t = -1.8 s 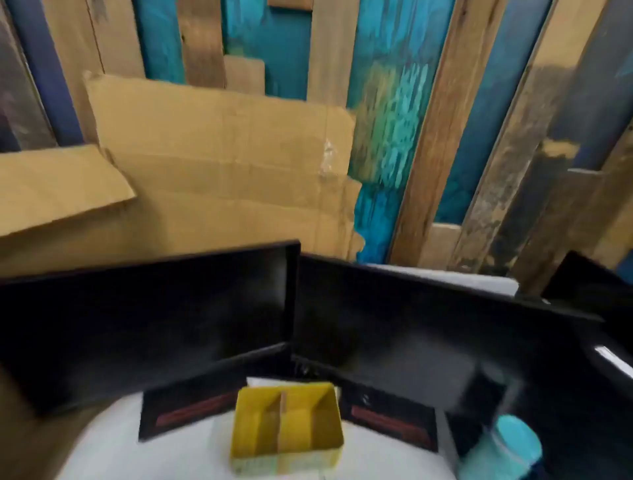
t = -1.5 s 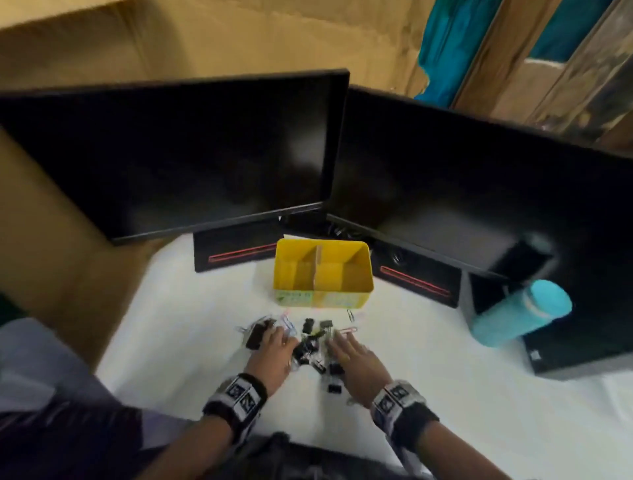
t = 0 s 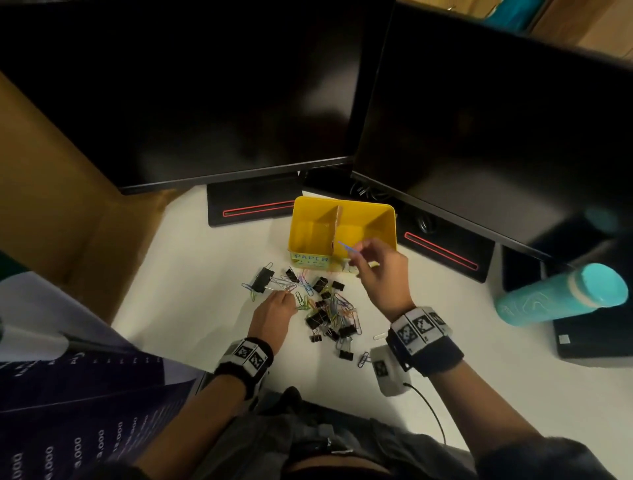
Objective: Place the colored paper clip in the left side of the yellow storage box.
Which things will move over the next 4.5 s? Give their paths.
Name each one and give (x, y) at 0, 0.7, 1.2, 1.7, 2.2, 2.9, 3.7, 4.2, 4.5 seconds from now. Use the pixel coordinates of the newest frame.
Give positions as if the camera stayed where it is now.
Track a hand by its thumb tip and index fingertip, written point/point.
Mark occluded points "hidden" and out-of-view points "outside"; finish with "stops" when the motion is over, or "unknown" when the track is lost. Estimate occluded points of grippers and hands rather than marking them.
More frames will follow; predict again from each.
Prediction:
large black binder clip: (262, 279) (262, 279) (262, 279) (262, 279) (262, 279) (263, 282) (264, 284) (255, 248) (255, 248)
left hand: (292, 323)/(291, 320) (309, 234)/(306, 234) (302, 329)/(304, 314) (309, 332)/(314, 324) (319, 288)/(320, 285) (262, 278)/(269, 269) (269, 293)/(271, 276) (241, 270)/(237, 250) (254, 295)/(261, 273)
right hand: (353, 252)/(352, 254) (357, 270)/(351, 268) (350, 323)/(343, 313) (361, 332)/(356, 303) (357, 315)/(357, 314) (319, 228)/(317, 222) (329, 319)/(303, 285) (310, 308)/(278, 285) (340, 315)/(324, 273)

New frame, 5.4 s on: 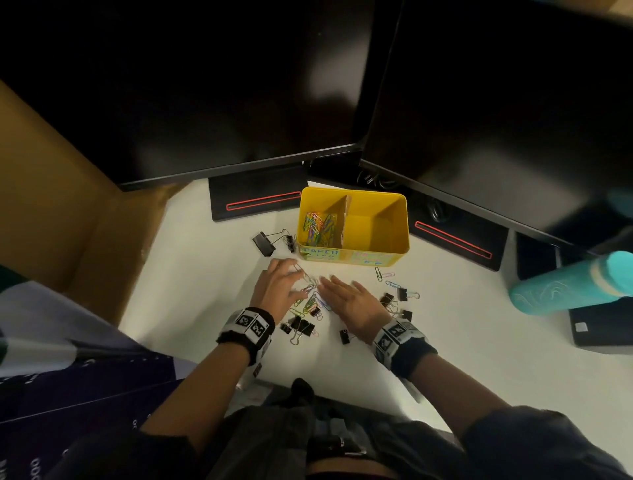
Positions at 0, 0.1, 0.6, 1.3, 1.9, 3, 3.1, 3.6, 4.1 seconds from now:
blue paper clip: hidden hidden hidden hidden hidden hidden (313, 293) (339, 240) hidden
left hand: (306, 296)/(302, 275) (303, 294)/(301, 277) (303, 300)/(301, 282) (299, 292)/(299, 291) (305, 232)/(309, 226) (302, 296)/(299, 298) (299, 294)/(296, 297) (315, 238)/(310, 230) (293, 339)/(292, 318)
right hand: (340, 309)/(319, 282) (345, 314)/(327, 287) (325, 295)/(322, 286) (335, 292)/(335, 290) (343, 257)/(345, 258) (320, 296)/(319, 288) (324, 296)/(324, 292) (350, 246)/(352, 242) (325, 336)/(314, 313)

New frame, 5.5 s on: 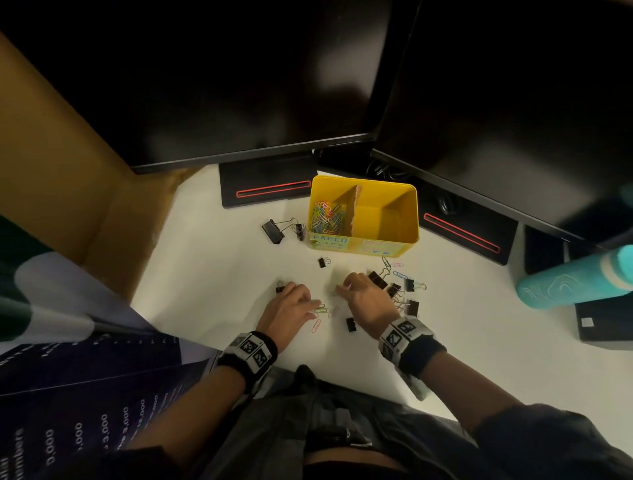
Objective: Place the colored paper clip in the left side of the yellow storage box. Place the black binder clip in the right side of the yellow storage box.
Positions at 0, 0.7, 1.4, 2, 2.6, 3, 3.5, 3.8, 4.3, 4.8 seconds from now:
left hand: (312, 321)/(317, 307) (327, 213)/(326, 214) (321, 329)/(315, 332) (335, 256)/(337, 256) (311, 225)/(310, 216) (278, 277)/(282, 272) (368, 290)/(379, 270) (356, 292)/(360, 277) (354, 332)/(348, 312) (360, 323)/(365, 304)
right hand: (353, 302)/(339, 289) (337, 317)/(341, 313) (353, 232)/(357, 225) (390, 316)/(378, 294) (381, 276)/(384, 277) (352, 199)/(349, 199) (406, 300)/(401, 285) (415, 319)/(407, 299) (402, 297)/(389, 269) (417, 328)/(406, 299)

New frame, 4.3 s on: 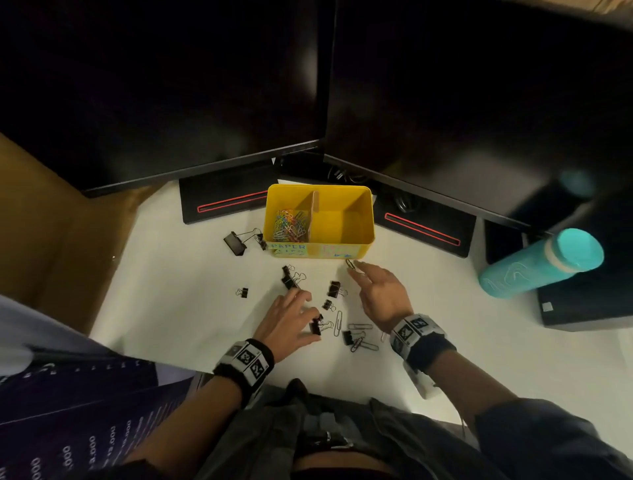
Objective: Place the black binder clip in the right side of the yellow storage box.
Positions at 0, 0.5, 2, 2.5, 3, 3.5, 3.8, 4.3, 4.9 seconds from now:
left hand: (319, 337)/(312, 318) (322, 328)/(328, 308) (346, 333)/(350, 313) (326, 354)/(340, 336) (342, 314)/(336, 269) (337, 301)/(332, 287) (353, 310)/(347, 287) (341, 303)/(338, 300) (288, 243)/(286, 243)
right hand: (366, 298)/(350, 271) (381, 327)/(369, 299) (377, 362)/(367, 340) (376, 328)/(368, 304) (376, 336)/(371, 310) (354, 303)/(353, 285) (360, 301)/(362, 297) (388, 280)/(392, 282) (326, 226)/(324, 228)

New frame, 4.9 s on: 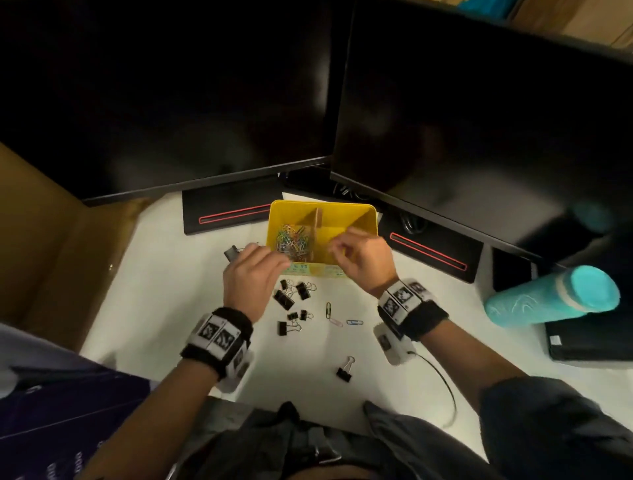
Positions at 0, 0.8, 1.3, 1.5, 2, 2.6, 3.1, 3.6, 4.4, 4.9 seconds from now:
large black binder clip: (232, 254) (232, 254) (232, 254) (232, 254) (232, 254) (232, 254) (232, 254) (232, 254) (232, 254) (241, 277)
black binder clip: (404, 332) (404, 332) (404, 332) (404, 332) (404, 332) (404, 332) (406, 332) (338, 323) stops
left hand: (290, 266)/(287, 265) (308, 315)/(315, 314) (309, 318)/(310, 315) (305, 315)/(307, 315) (308, 319)/(311, 315) (300, 324)/(296, 331) (296, 323)/(293, 332) (286, 240)/(285, 238) (267, 313)/(263, 286) (264, 292)/(260, 257)
right hand: (330, 249)/(327, 251) (347, 316)/(349, 316) (328, 323)/(348, 311) (331, 324)/(332, 319) (339, 312)/(336, 308) (294, 237)/(290, 229) (404, 334)/(398, 303) (350, 314)/(339, 290) (326, 316)/(318, 310) (303, 292)/(290, 281)

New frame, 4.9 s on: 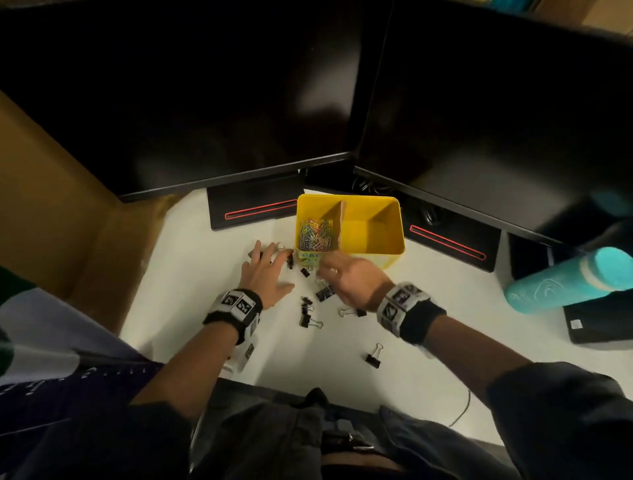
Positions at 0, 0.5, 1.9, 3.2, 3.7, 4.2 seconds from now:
large black binder clip: (270, 271) (279, 292) (332, 239) hidden (371, 242) (371, 242)
black binder clip: hidden hidden hidden (323, 303) (287, 233) hidden
left hand: (292, 283)/(288, 250) (278, 299)/(277, 269) (350, 264)/(347, 229) (299, 326)/(312, 308) (276, 240)/(279, 228) (321, 238)/(325, 235)
right hand: (333, 280)/(321, 270) (357, 311)/(342, 290) (389, 254)/(389, 233) (371, 251)/(390, 223) (360, 334)/(330, 328) (395, 295)/(384, 278)

